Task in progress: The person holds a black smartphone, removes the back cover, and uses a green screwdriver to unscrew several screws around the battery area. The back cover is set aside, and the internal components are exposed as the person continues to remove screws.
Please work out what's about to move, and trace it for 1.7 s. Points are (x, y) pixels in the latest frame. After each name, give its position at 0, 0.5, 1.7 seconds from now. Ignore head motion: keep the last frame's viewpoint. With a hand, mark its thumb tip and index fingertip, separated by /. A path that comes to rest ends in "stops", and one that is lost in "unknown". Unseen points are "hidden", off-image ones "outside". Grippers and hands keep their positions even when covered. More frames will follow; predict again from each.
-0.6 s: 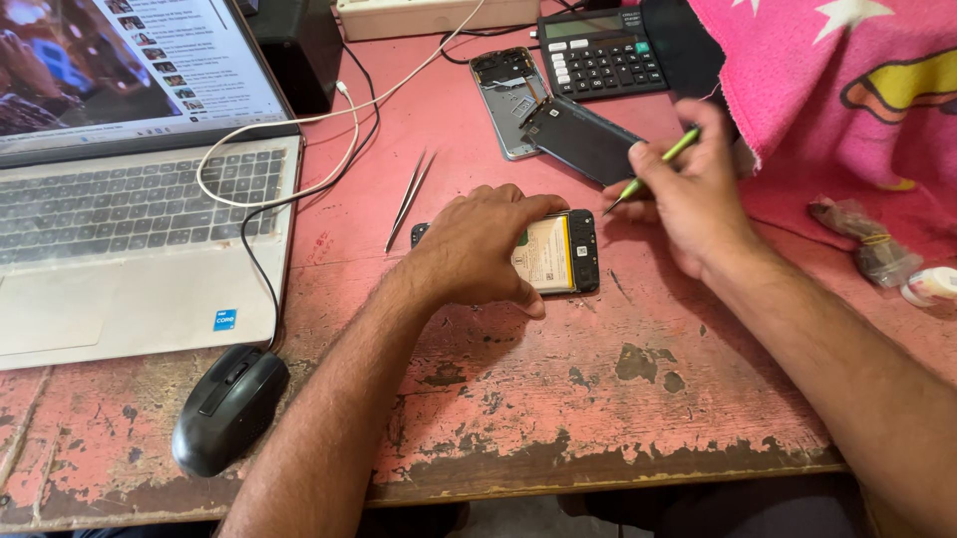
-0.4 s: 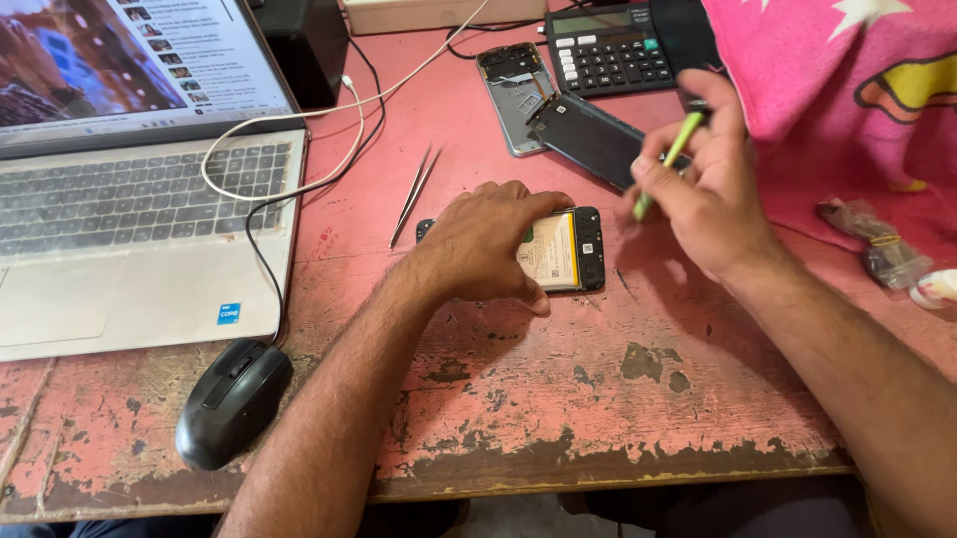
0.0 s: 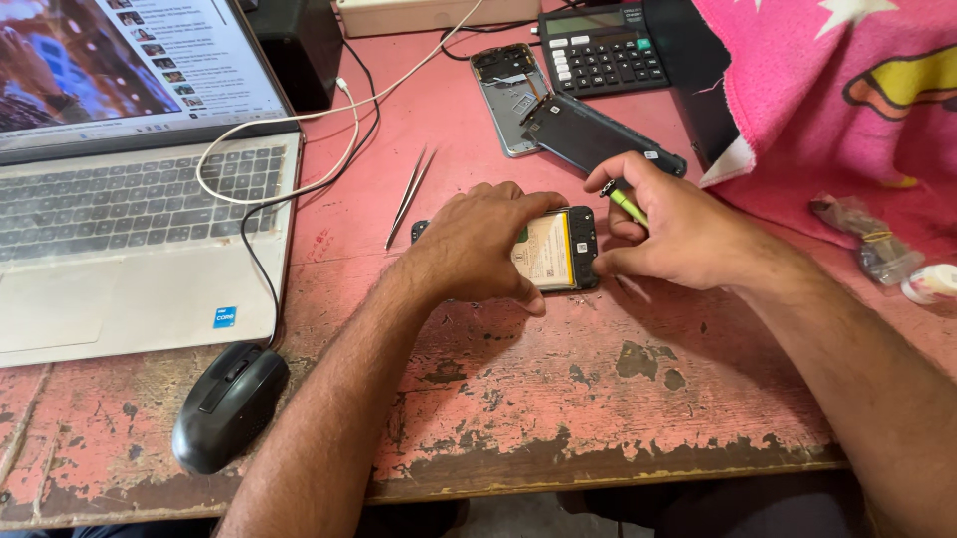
green screwdriver: (634, 211) (662, 206) (627, 191)
right hand: (598, 267)/(591, 194) (652, 178)/(632, 128) (611, 191)/(637, 135)

